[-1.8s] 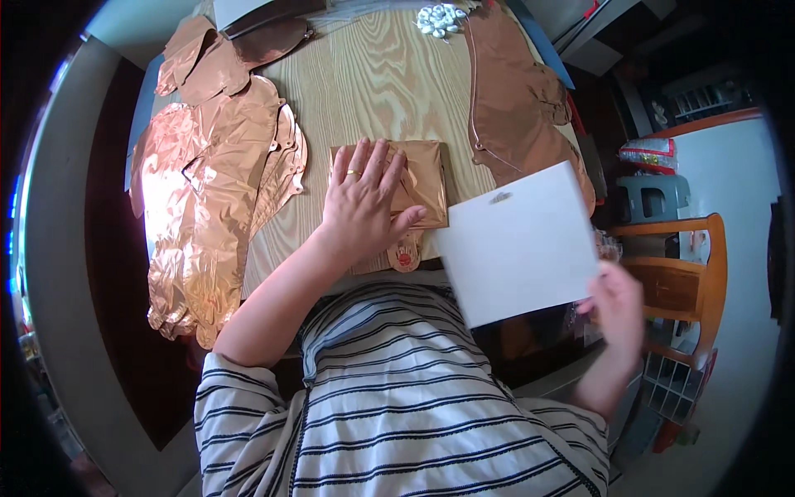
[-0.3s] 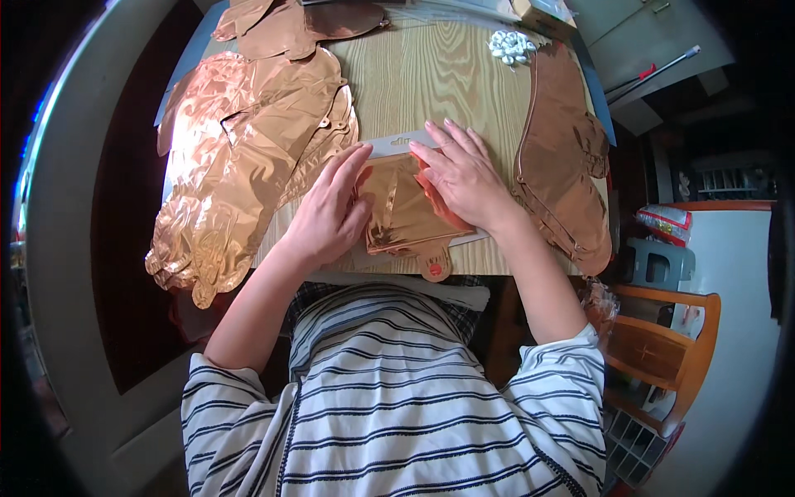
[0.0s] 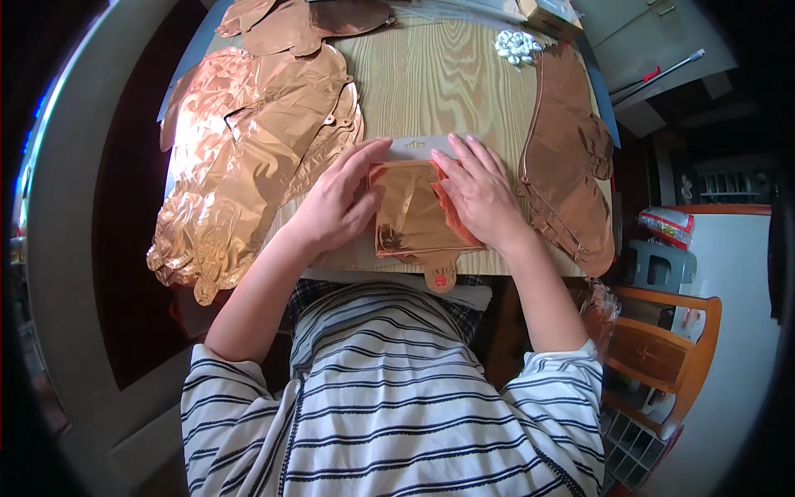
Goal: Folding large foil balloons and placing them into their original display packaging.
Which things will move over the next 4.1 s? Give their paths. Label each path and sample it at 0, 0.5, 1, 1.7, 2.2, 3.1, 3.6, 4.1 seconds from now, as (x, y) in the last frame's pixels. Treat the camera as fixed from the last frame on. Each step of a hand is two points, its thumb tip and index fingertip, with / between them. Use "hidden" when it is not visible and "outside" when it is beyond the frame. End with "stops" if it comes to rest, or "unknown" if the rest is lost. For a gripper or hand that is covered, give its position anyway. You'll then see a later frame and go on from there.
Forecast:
folded copper foil balloon: (414, 207) (419, 206) (419, 200) (426, 207) (425, 207) (432, 201) (431, 200) (432, 212)
small white ribbon roll: hidden hidden hidden hidden hidden (513, 60) (510, 142) hidden
left hand: (376, 190)/(385, 142) (391, 204)/(405, 161) (400, 192)/(403, 144) (403, 217)/(401, 160) (394, 256)/(409, 220) (386, 244)/(401, 210) (388, 230)/(400, 208) (385, 196)/(399, 186)
right hand: (448, 181)/(438, 154) (446, 199)/(455, 152) (439, 197)/(451, 145) (440, 203)/(456, 151) (443, 207)/(457, 157) (517, 66)/(517, 63) (517, 151)/(521, 151) (457, 253)/(459, 217)

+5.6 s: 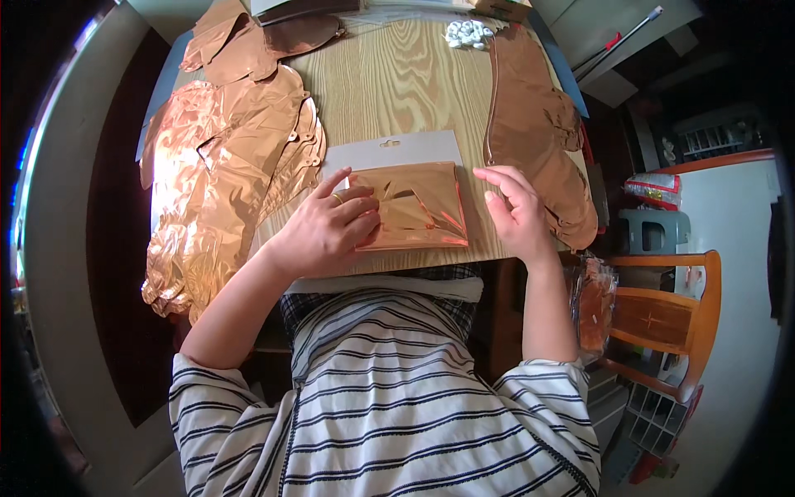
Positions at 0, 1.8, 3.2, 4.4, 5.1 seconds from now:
folded copper foil balloon: (404, 206) (397, 198) (400, 197) (395, 185) (389, 184)
left hand: (368, 246)/(378, 215) (331, 174)/(334, 166) (337, 170)/(333, 173) (333, 163)/(323, 177) (331, 163)/(322, 178)
right hand: (487, 196)/(478, 169) (444, 153)/(440, 153) (439, 148)/(440, 158) (435, 132)/(439, 149) (408, 169)/(408, 128)

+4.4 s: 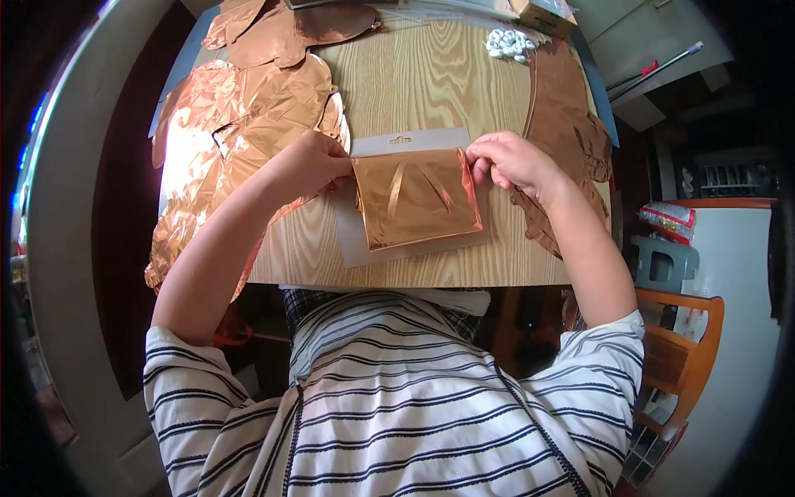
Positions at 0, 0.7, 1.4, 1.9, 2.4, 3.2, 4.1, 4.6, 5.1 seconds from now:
folded copper foil balloon: (417, 198) (412, 197) (406, 197) (407, 197) (405, 196) (398, 196) (431, 115) (432, 136) (433, 137)
white cardboard backing card: (410, 195) (410, 195) (410, 195) (410, 195) (410, 195) (403, 195) (429, 124) (431, 130) (441, 130)
left hand: (356, 166)/(344, 180) (354, 166)/(342, 180) (352, 167)/(347, 187) (355, 174)/(354, 194) (358, 172)/(351, 203) (396, 209)/(376, 162) (426, 124)/(413, 90) (447, 158)/(414, 101) (444, 165)/(410, 104)
right hand: (466, 147)/(468, 166) (433, 183)/(439, 140) (418, 205)/(430, 147) (417, 205)/(428, 145) (416, 203)/(426, 143) (399, 219)/(394, 159) (430, 122)/(445, 76) (444, 138)/(453, 93) unknown

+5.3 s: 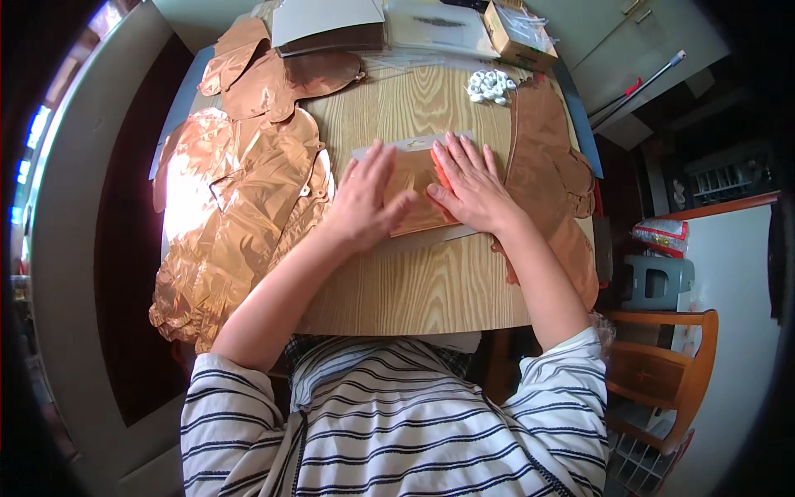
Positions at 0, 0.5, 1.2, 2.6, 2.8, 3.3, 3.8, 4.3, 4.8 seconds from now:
folded copper foil balloon: (418, 190) (419, 189) (424, 194) (424, 195) (425, 196) (428, 189) (423, 178) stops
left hand: (412, 196)/(385, 145) (392, 156)/(381, 143) (382, 165)/(366, 126) (378, 195)/(361, 156) (383, 192)/(372, 163) (396, 138)/(388, 149) (389, 129)/(383, 141) stops

